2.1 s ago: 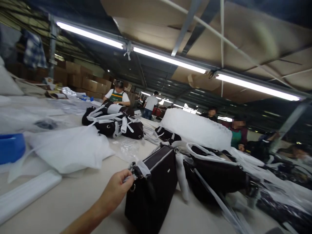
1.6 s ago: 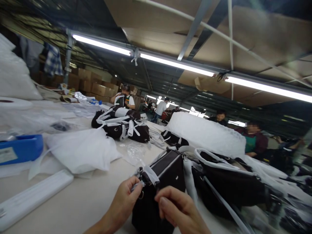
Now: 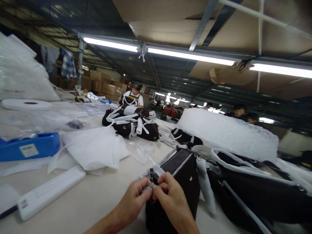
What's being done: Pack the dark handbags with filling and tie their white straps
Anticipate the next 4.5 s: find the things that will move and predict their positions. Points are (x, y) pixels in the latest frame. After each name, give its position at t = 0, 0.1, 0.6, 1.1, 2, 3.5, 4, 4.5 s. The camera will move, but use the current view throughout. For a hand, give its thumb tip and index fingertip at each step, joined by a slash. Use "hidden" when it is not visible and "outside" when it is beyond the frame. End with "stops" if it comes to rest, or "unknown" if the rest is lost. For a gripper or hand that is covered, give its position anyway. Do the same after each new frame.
dark boxy handbag with white-wrapped straps: (176, 187) (177, 186) (184, 188) (186, 191) (190, 195) (190, 206) (188, 203) (191, 202)
left hand: (156, 189)/(152, 198) (156, 189)/(153, 197) (156, 180)/(148, 191) (152, 183)/(149, 178) (152, 186)/(147, 193) (163, 207)/(147, 195) (160, 204)/(146, 190) (165, 206)/(149, 192)
right hand: (153, 187)/(158, 186) (153, 187)/(159, 188) (154, 189)/(158, 194) (155, 192)/(157, 191) (156, 195)/(160, 193) unknown

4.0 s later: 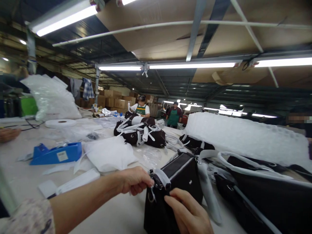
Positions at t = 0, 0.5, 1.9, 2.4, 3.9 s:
left hand: (153, 190)/(143, 180) (155, 190)/(145, 181) (152, 189)/(147, 188) (156, 184)/(146, 190) (152, 185)/(146, 197)
right hand: (172, 209)/(165, 202) (156, 196)/(152, 200) (152, 182)/(148, 183) (153, 182)/(149, 182) (148, 189)/(150, 198)

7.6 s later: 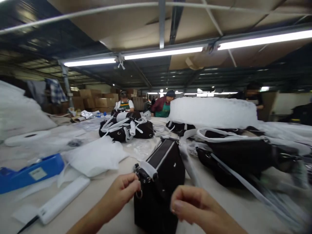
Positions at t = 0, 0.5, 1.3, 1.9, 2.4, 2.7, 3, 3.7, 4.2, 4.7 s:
dark boxy handbag with white-wrapped straps: (161, 182) (163, 179) (164, 181) (160, 182) (162, 168) (160, 177) (159, 174) (163, 171) (164, 170) (163, 176)
left hand: (144, 180)/(137, 193) (141, 181)/(136, 191) (133, 185)/(129, 195) (130, 184)/(129, 193) (131, 184)/(129, 184) (128, 181)/(129, 188) (127, 186)/(132, 189) (128, 187)/(131, 186) (128, 179)/(127, 182) (131, 191)/(125, 201)

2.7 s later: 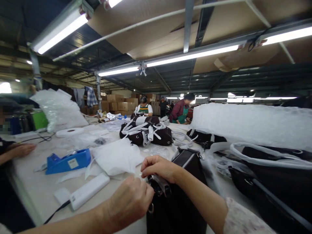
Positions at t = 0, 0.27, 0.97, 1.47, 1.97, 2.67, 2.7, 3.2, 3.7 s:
dark boxy handbag with white-wrapped straps: (179, 194) (179, 190) (184, 188) (185, 187) (185, 195) (184, 194) (185, 194) (183, 191) (184, 193)
left hand: (144, 190)/(144, 197) (143, 194)/(147, 199) (145, 197)/(146, 196) (144, 187)/(143, 190) (147, 202)/(140, 211) (140, 192)/(139, 203) (141, 192)/(139, 203) (137, 196)/(137, 207) (140, 218)/(137, 216)
right hand: (143, 177)/(142, 173) (143, 168)/(142, 173) (141, 181)/(136, 173) (146, 180)/(145, 170) (152, 210)/(147, 220) (156, 189)/(149, 188) (154, 181)/(147, 183) (143, 198)/(135, 182) (141, 216)/(131, 212)

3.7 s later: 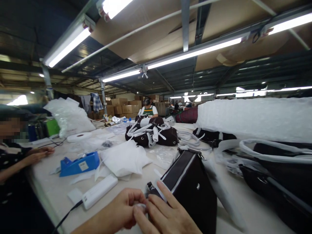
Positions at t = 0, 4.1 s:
dark boxy handbag with white-wrapped straps: (189, 192) (172, 145)
dark handbag with white-wrapped handles and tan lining: (283, 172) (203, 204)
left hand: (147, 216)/(144, 214) (175, 179)/(173, 167)
right hand: (148, 214)/(138, 209) outside

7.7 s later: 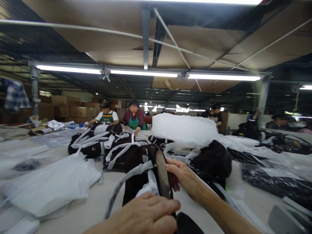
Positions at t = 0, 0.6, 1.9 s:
dark handbag with white-wrapped handles and tan lining: (149, 185) (156, 191) (169, 189)
right hand: (164, 167)/(167, 174) (166, 167)/(168, 173) (176, 172)/(176, 178)

